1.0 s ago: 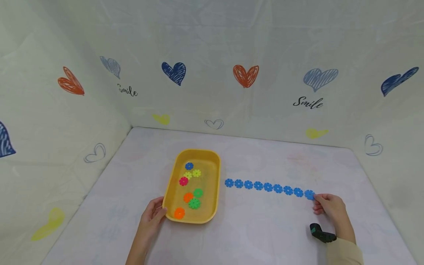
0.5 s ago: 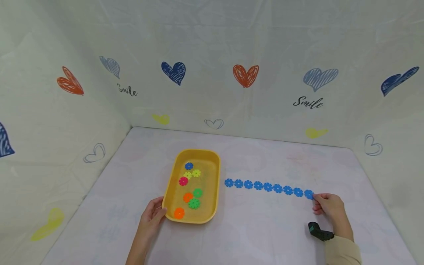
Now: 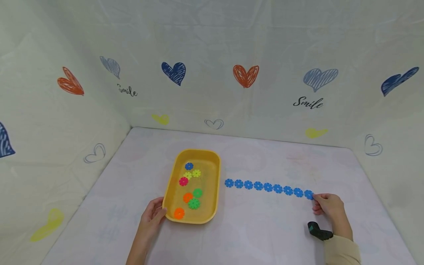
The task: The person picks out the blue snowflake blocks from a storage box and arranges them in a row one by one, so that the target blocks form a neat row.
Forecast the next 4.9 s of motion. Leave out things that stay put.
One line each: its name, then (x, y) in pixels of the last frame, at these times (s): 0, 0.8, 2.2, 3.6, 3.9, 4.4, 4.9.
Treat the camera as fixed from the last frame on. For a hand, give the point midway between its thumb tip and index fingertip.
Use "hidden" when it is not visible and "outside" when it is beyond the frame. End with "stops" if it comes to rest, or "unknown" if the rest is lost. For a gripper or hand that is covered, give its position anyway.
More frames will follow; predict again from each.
right hand: (316, 200) (317, 200) (248, 180) (190, 169) stops

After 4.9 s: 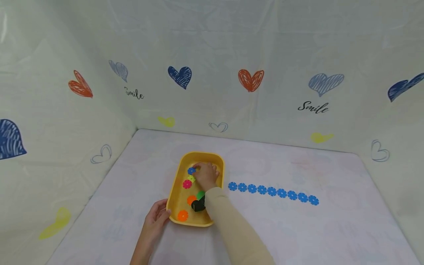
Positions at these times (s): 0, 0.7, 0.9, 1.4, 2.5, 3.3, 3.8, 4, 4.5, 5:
blue snowflake block: (191, 171) (194, 174) (194, 174) (191, 175) (191, 177) (205, 172) (226, 171) (237, 174) (269, 183) (298, 191)
right hand: (191, 172) (193, 176) (194, 176) (194, 177) (188, 178) (202, 172) (224, 170) (237, 174) (271, 183) (302, 191)

